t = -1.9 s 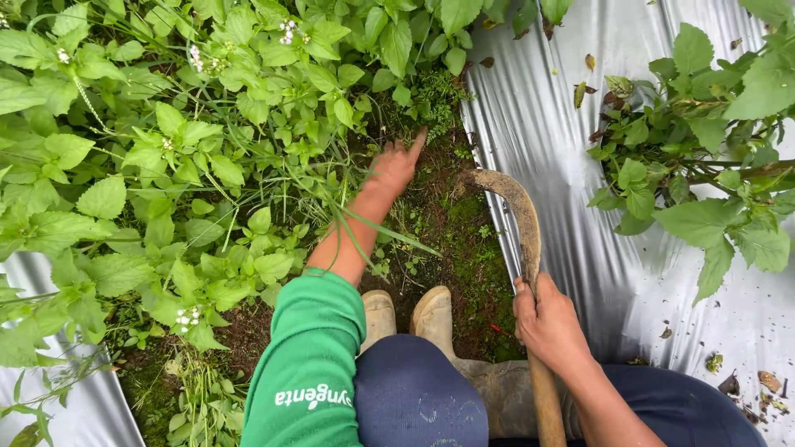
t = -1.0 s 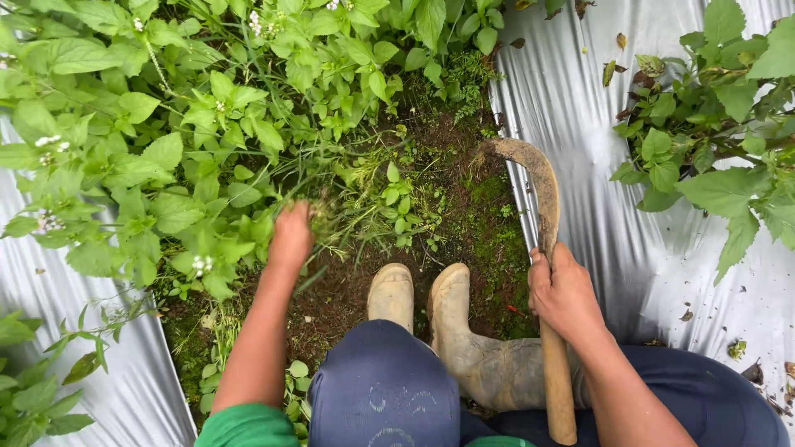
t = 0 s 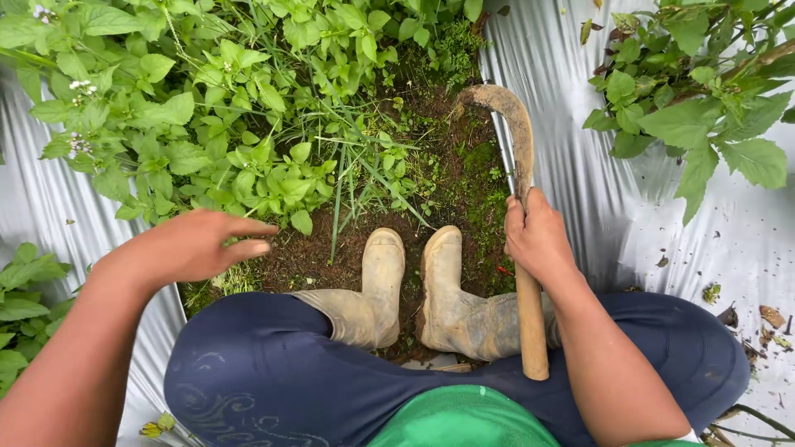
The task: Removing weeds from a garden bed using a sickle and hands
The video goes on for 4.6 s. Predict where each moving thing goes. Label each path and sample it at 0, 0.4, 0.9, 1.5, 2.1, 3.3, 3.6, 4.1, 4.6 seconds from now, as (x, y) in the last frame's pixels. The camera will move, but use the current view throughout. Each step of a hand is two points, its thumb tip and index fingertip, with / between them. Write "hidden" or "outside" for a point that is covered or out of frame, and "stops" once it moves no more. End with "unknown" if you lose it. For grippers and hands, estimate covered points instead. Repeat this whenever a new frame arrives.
sickle with wooden handle: (523, 199) (511, 199) (507, 191) (502, 192) (506, 192) (516, 195) stops
left hand: (268, 257)/(277, 241) (448, 195)/(458, 180) (428, 189)/(429, 190) (435, 169)/(456, 146) (419, 170)/(422, 168) (408, 192)/(400, 194) (430, 150)/(426, 146) (416, 137)/(417, 141) (368, 128)/(361, 135)
right hand: (513, 202)/(524, 218) (504, 203)/(511, 215) (494, 198)/(506, 213) (491, 200)/(503, 214) (496, 203)/(506, 217) (511, 197)/(510, 208) (511, 202)/(508, 210) (499, 202)/(512, 217) (502, 202)/(514, 218)

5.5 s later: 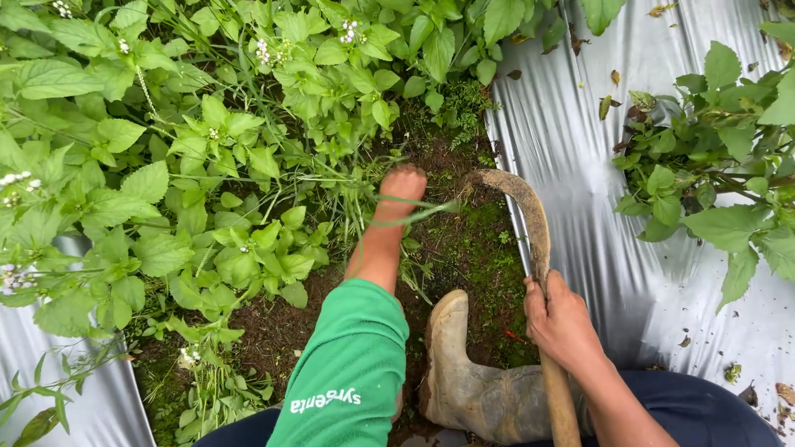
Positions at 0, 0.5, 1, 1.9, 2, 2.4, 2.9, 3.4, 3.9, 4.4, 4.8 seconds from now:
sickle with wooden handle: (542, 276) (541, 283) (542, 286) (543, 284) (545, 288) (544, 299) (545, 285) (550, 279) (510, 303) (463, 306) (450, 317)
tuft of pulled grass: hidden hidden hidden hidden hidden hidden hidden hidden (346, 269) (324, 280) (324, 295)
left hand: (417, 180)/(413, 180) (397, 203)/(378, 198) (400, 209)/(402, 210) (341, 246)/(341, 250) (300, 259)/(302, 261) (196, 351)/(184, 327) (433, 286)/(442, 276) (409, 263)/(409, 260) (373, 262)/(374, 265) (373, 264)/(372, 270) (370, 267)/(372, 271)
right hand: (529, 286)/(530, 297) (534, 288)/(532, 298) (544, 289)/(538, 297) (548, 291)/(539, 291) (549, 295)/(541, 295) (546, 304)/(538, 310) (546, 294)/(538, 298) (546, 291)/(538, 292) (504, 303)/(500, 309) (455, 308)/(455, 318) (441, 310)/(442, 318)

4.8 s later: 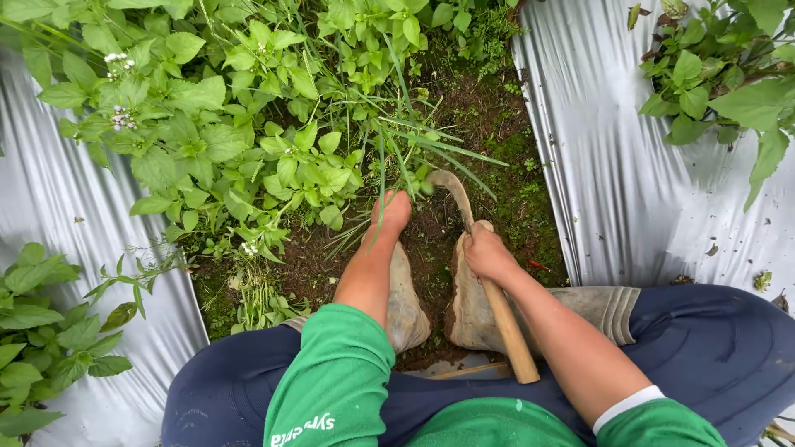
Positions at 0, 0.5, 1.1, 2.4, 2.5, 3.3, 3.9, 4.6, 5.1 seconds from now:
sickle with wooden handle: (476, 241) (478, 235) (497, 226) (532, 221) (533, 218) (482, 200) (475, 203) (481, 209) (486, 206)
tuft of pulled grass: (356, 228) (327, 212) (228, 257) hidden hidden hidden hidden hidden hidden
left hand: (399, 206)/(401, 211) (371, 188)/(372, 198) (290, 273)/(286, 251) (431, 178)/(432, 172) (427, 171)/(427, 165) (408, 160)/(406, 167) (392, 169)/(394, 175) (348, 166)/(352, 169) (413, 128)/(411, 139)
right hand: (468, 233)/(468, 243) (471, 235)/(470, 245) (489, 219)/(485, 231) (524, 214)/(517, 233) (524, 214)/(517, 232) (477, 195)/(473, 205) (470, 201)/(469, 209) (474, 206)/(471, 218) (478, 202)/(474, 215)

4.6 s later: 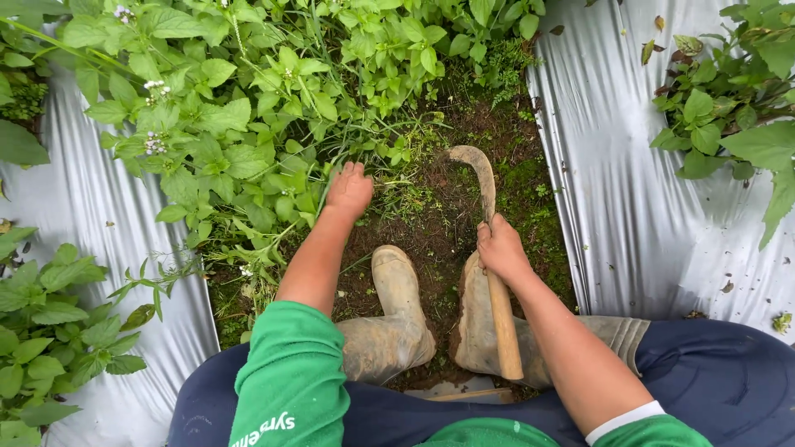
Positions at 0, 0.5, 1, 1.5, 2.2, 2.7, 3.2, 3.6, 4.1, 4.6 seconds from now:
sickle with wooden handle: (489, 230) (494, 227) (484, 225) (477, 210) (471, 224) (462, 240) (452, 239) (459, 240) (459, 237) (472, 226)
clump of grassy weeds with roots: hidden hidden hidden (388, 158) (372, 174) (368, 172) (350, 220) (245, 297) (261, 300) hidden
left hand: (361, 182)/(365, 184) (424, 148)/(422, 158) (405, 175)/(405, 167) (402, 173)/(401, 176) (388, 190)/(386, 196) (382, 190)/(375, 191) (329, 227)/(327, 230) (238, 321)/(232, 324) (207, 378)/(207, 386) (428, 245)/(420, 244)
right hand: (482, 227)/(479, 238) (487, 223)/(482, 235) (481, 219)/(479, 230) (471, 212)/(466, 219) (465, 220)/(460, 229) (455, 232)/(457, 238) (449, 233)/(443, 243) (454, 235)/(448, 246) (448, 234)/(455, 246) (465, 218)/(461, 231)

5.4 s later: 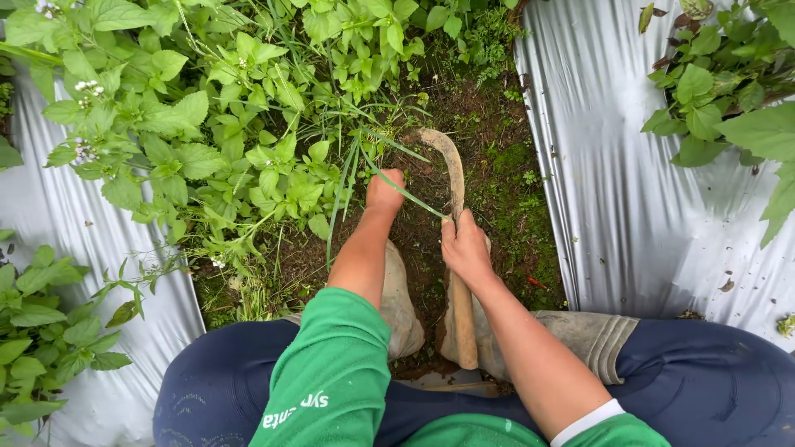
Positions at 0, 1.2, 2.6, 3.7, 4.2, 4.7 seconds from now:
sickle with wooden handle: (456, 221) (485, 199) (476, 209) (447, 174) (444, 216) (460, 245)
left hand: (397, 185)/(396, 192) (446, 144)/(448, 138) (395, 139)/(395, 138) (365, 166)/(366, 165) (290, 276)/(284, 277) (247, 349)/(248, 339)
right hand: (448, 219)/(452, 229) (478, 196)/(475, 205) (469, 199)/(467, 211) (442, 166)/(436, 176) (437, 209)/(431, 223) (450, 237)/(446, 254)

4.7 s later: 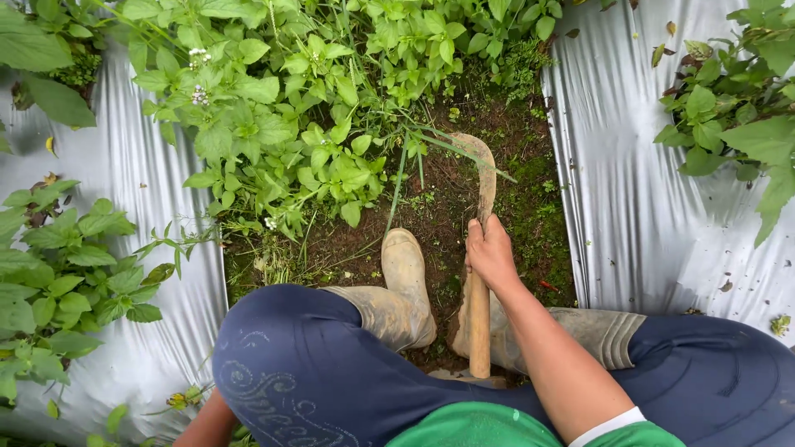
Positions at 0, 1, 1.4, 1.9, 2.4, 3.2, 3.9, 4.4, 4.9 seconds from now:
sickle with wooden handle: (483, 228) (482, 226) (480, 228) (488, 216) (493, 199) (498, 199) (506, 190) stops
left hand: (267, 316)/(268, 308) (390, 199)/(390, 205) (414, 214)/(412, 197) (402, 202)/(398, 205) (425, 204)/(419, 195) (405, 178)/(403, 173) (417, 187)/(424, 185) (452, 159)/(454, 150) (459, 159)/(461, 159)
right hand: (475, 220)/(469, 236) (473, 228)/(472, 236) (472, 229)/(471, 236) (482, 215)/(481, 226) (486, 199)/(482, 208) (487, 205)/(479, 218) (496, 192)/(490, 204) stops

